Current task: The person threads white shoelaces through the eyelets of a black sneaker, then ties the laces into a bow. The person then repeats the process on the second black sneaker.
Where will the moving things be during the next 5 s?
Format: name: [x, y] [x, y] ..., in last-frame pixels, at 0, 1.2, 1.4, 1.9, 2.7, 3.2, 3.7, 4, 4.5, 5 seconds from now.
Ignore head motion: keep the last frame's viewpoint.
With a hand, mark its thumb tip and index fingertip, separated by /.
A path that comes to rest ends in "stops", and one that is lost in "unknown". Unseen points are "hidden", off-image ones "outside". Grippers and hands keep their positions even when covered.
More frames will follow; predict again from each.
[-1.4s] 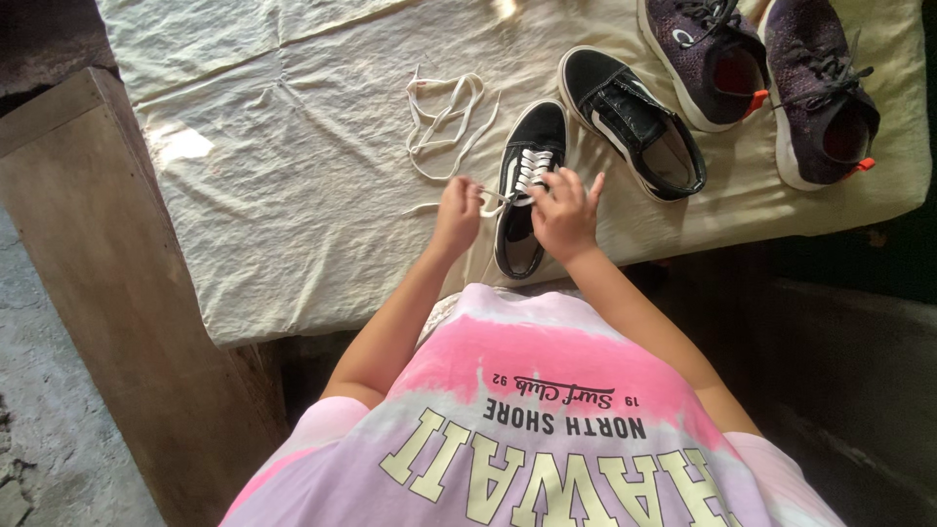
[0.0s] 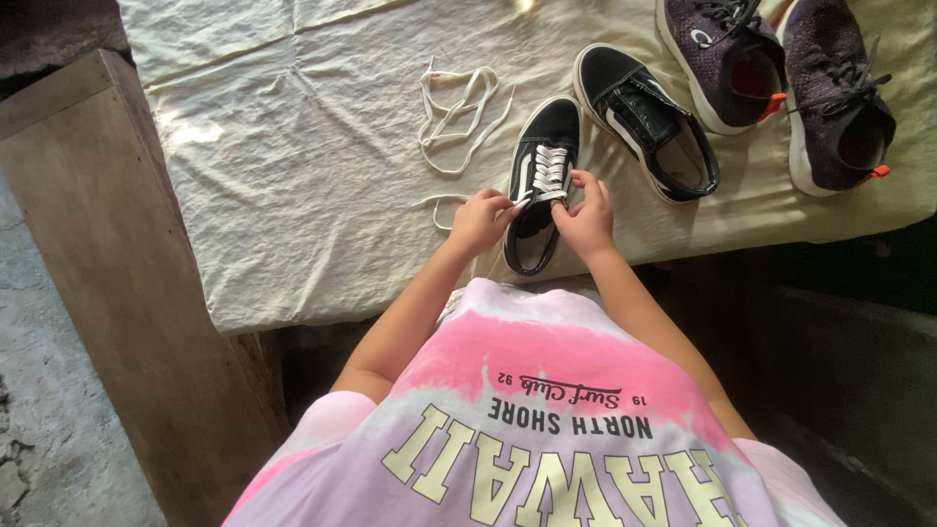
white shoelace: [542, 179] [543, 177] [543, 175] [531, 171] [535, 175] [563, 181] [555, 172] [544, 177] stops
left hand: [516, 211]/[512, 209] [513, 197]/[510, 194] [508, 193]/[509, 177] [501, 184]/[508, 169] [512, 203]/[497, 210] [554, 184]/[567, 173] [577, 136]/[590, 140] [552, 161]/[551, 162] [544, 206]/[541, 202] [552, 208]/[546, 205]
right hand: [555, 203]/[572, 174] [548, 219]/[565, 178] [547, 213]/[561, 177] [511, 213]/[508, 192] [515, 214]/[517, 195] [610, 163]/[602, 153] [553, 205]/[572, 180] [548, 212]/[554, 208] [558, 207]/[554, 208] [567, 201]/[555, 208]

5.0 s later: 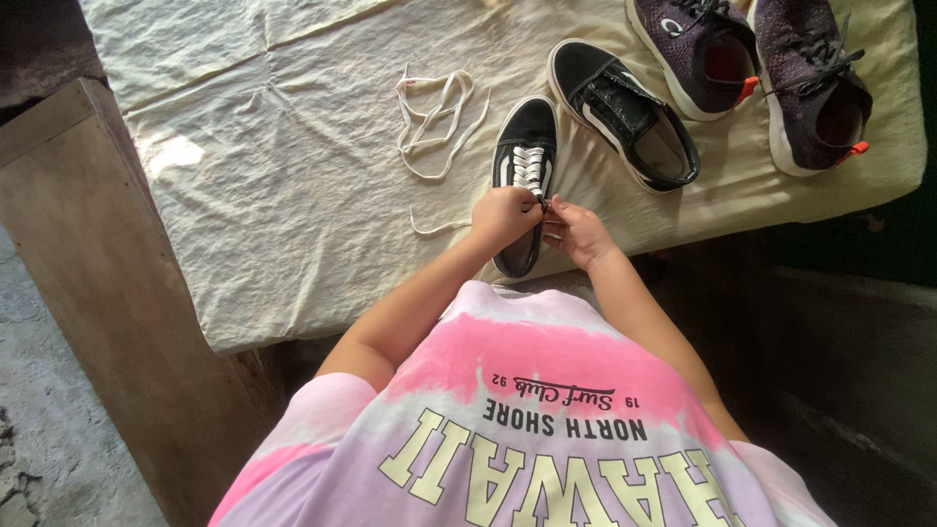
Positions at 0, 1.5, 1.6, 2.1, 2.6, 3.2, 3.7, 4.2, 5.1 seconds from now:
white shoelace: [527, 174] [523, 184] [523, 184] [523, 194] [536, 195] [562, 203] [564, 198] [527, 178] [520, 182]
left hand: [539, 208]/[534, 205] [486, 199]/[474, 207] [472, 201]/[461, 212] [543, 183]/[549, 188] [557, 164]/[558, 169] [556, 212]/[574, 206] [549, 221]/[568, 210] [537, 157]/[540, 186] [534, 170]/[529, 193]
right hand: [555, 199]/[544, 207] [566, 214]/[561, 221] [580, 215]/[572, 219] [556, 164]/[549, 169] [554, 174]/[550, 167] [650, 162]/[621, 174] [627, 169]/[605, 179] [572, 151]/[561, 135] [520, 201]/[520, 194]

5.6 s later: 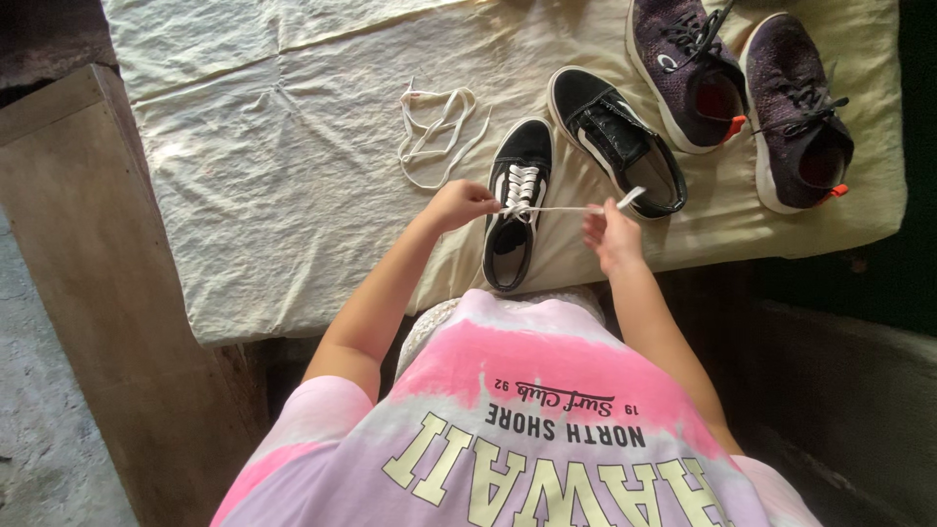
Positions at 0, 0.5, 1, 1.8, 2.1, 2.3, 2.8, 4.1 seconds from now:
left hand: [499, 205]/[493, 203] [506, 197]/[503, 190] [523, 202]/[543, 198] [516, 201]/[501, 198] [484, 196]/[485, 192] [473, 182]/[475, 179] [508, 201]/[513, 202] [522, 210]/[525, 207]
right hand: [608, 202]/[594, 207] [530, 224]/[536, 224] [558, 199]/[547, 202] [518, 204]/[518, 209] [514, 222]/[516, 224] [506, 216]/[504, 218] [510, 211]/[513, 207] [535, 197]/[540, 199]

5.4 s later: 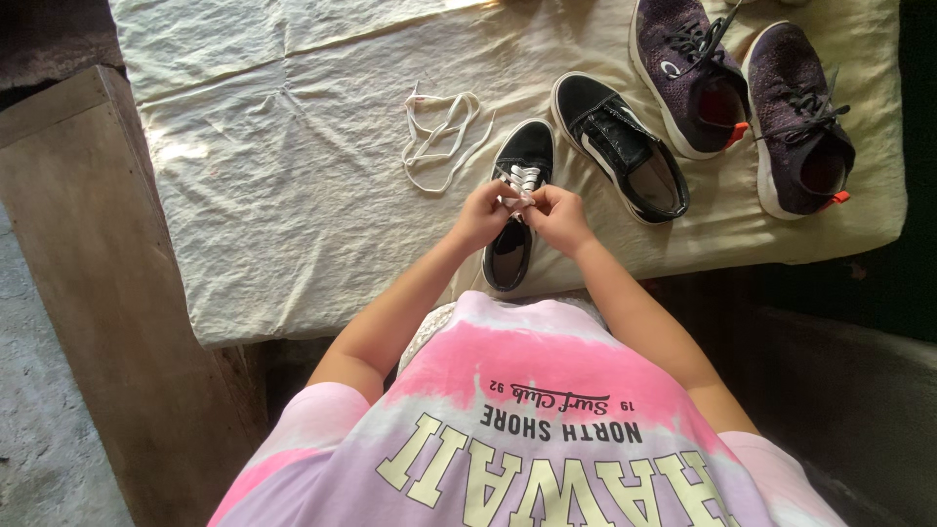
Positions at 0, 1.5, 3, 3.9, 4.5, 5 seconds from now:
left hand: [509, 204]/[516, 197] [528, 203]/[523, 201] [508, 211]/[521, 201] [497, 206]/[497, 206] [492, 200]/[491, 206] [489, 201]/[492, 203]
right hand: [521, 204]/[523, 205] [532, 189]/[538, 191] [526, 208]/[527, 199] [548, 215]/[560, 207] [541, 213]/[538, 218] [547, 217]/[548, 211]

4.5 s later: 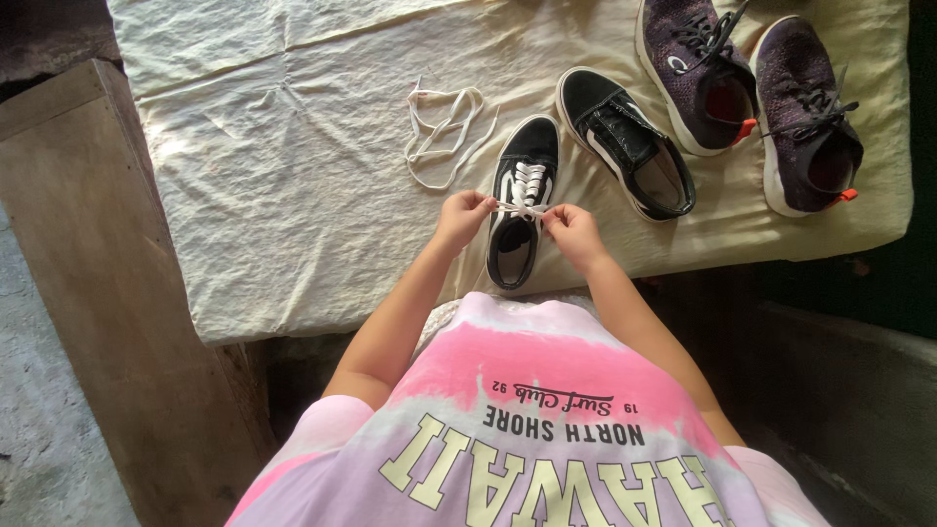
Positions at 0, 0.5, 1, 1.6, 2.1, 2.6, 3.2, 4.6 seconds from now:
black sneaker with white side stripe: [523, 202] [523, 202] [523, 202] [525, 209] [483, 134] [398, 159] [412, 156] [412, 156]
white shoelace: [524, 196] [525, 197] [524, 199] [406, 149] stops
white shoelace: [447, 133] [447, 133] [447, 133] [453, 133] [429, 135] [467, 171] [562, 226] [652, 241]
left hand: [495, 199]/[493, 205] [492, 200]/[495, 202] [493, 213]/[488, 195] [449, 185]/[445, 176] [476, 249]/[480, 242] [524, 279]/[528, 279] [503, 225]/[510, 199] [615, 233]/[612, 235]
right hand: [544, 212]/[541, 218] [550, 217]/[551, 210] [547, 228]/[560, 203] [530, 248]/[547, 236] [502, 182]/[511, 171] [415, 191]/[425, 174] [603, 235]/[596, 240] [694, 243]/[689, 227]

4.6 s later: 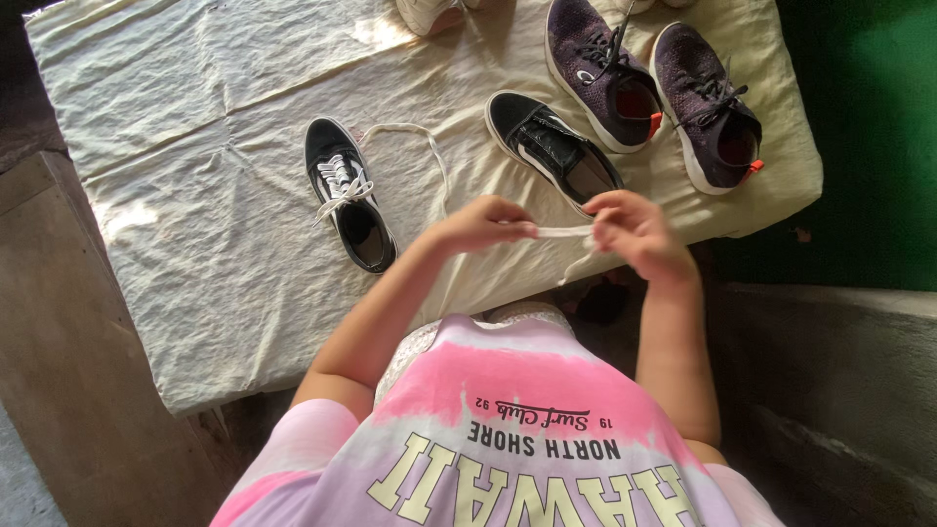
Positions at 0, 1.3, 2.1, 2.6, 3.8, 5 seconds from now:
black sneaker with white side stripe: [553, 151] [553, 151] [553, 151] [554, 150] [479, 195] [484, 196]
white shoelace: [559, 231] [614, 193] [559, 216] [583, 220] [519, 247] [526, 238]
left hand: [533, 231]/[533, 234] [477, 232]/[471, 236] [484, 242]/[480, 255] [518, 262]/[514, 263] [471, 245]/[484, 236] [505, 279]/[505, 278]
right hand: [598, 227]/[589, 213] [752, 144]/[744, 134] [610, 195]/[598, 186] [589, 215]/[596, 187] [511, 219]/[490, 243] [539, 225]/[537, 222]

